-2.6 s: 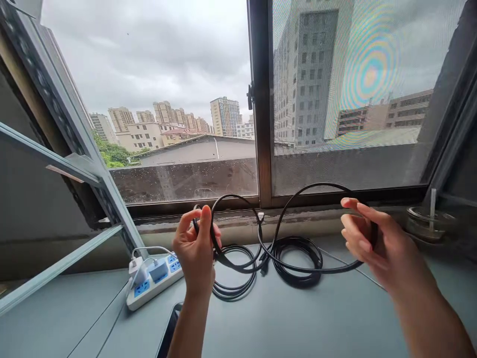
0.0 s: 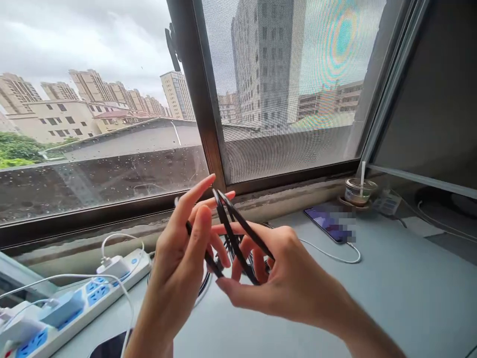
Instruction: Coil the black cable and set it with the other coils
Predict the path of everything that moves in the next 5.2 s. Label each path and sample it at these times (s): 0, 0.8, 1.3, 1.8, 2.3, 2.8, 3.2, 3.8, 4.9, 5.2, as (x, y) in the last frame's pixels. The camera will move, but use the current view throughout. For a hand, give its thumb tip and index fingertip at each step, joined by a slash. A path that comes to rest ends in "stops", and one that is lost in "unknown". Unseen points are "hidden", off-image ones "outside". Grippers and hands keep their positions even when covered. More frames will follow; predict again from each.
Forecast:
black cable: (235, 239) (240, 228) (246, 261) (265, 236) (270, 226) (280, 222) (279, 221) (279, 222) (246, 222) (247, 225)
left hand: (211, 214)/(215, 178) (192, 223)/(186, 232) (206, 224)/(182, 172) (245, 203)/(240, 224) (252, 210)/(255, 216) (255, 216)/(256, 222) (256, 218)/(245, 223) (265, 230)/(279, 260) (197, 186)/(208, 225) (209, 196)/(201, 229)
right hand: (221, 294)/(207, 238) (247, 241)/(245, 211) (248, 228)/(241, 232) (282, 203)/(276, 203) (293, 194)/(286, 191) (307, 193)/(295, 181) (303, 194)/(294, 182) (285, 241)/(276, 225) (255, 205)/(253, 185) (264, 206)/(254, 197)

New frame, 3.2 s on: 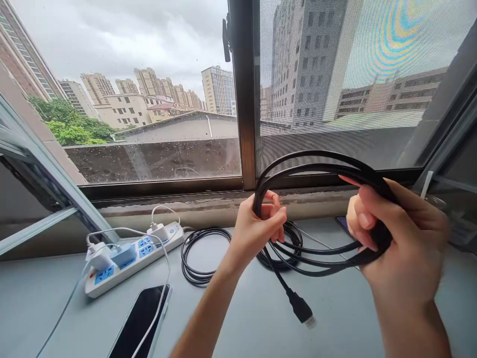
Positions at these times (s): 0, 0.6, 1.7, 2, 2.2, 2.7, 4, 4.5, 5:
black cable: (320, 214) (318, 216) (285, 206) (282, 210) (286, 213) (269, 206) (267, 218) (277, 212) (279, 223)
left hand: (291, 208)/(278, 211) (295, 222)/(306, 255) (240, 166)/(243, 206) (249, 178)/(238, 208) (256, 179)/(257, 201) (270, 194)/(266, 191) (263, 184)/(238, 213) (269, 195)/(264, 198) (258, 208)/(260, 200)
right hand: (361, 187)/(349, 174) (333, 232)/(334, 211) (295, 193)/(296, 172) (304, 196)/(295, 184) (307, 194)/(301, 182) (292, 193)/(297, 174) (276, 210)/(276, 205) (291, 186)/(296, 186) (286, 207)/(285, 197)

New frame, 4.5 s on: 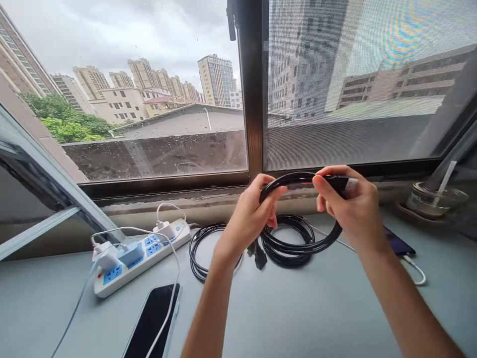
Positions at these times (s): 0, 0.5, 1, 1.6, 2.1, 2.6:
black cable: (302, 211) (292, 219) (288, 237) stops
left hand: (286, 190)/(278, 194) (268, 204)/(269, 195) (264, 231)/(267, 221) (244, 227)/(235, 236) (236, 228)/(235, 231) (241, 236)/(234, 240)
right hand: (313, 180)/(316, 181) (298, 202)/(296, 191) (301, 222)/(291, 215) (292, 218)/(291, 214) (291, 212)/(290, 208) (291, 235)/(283, 226)

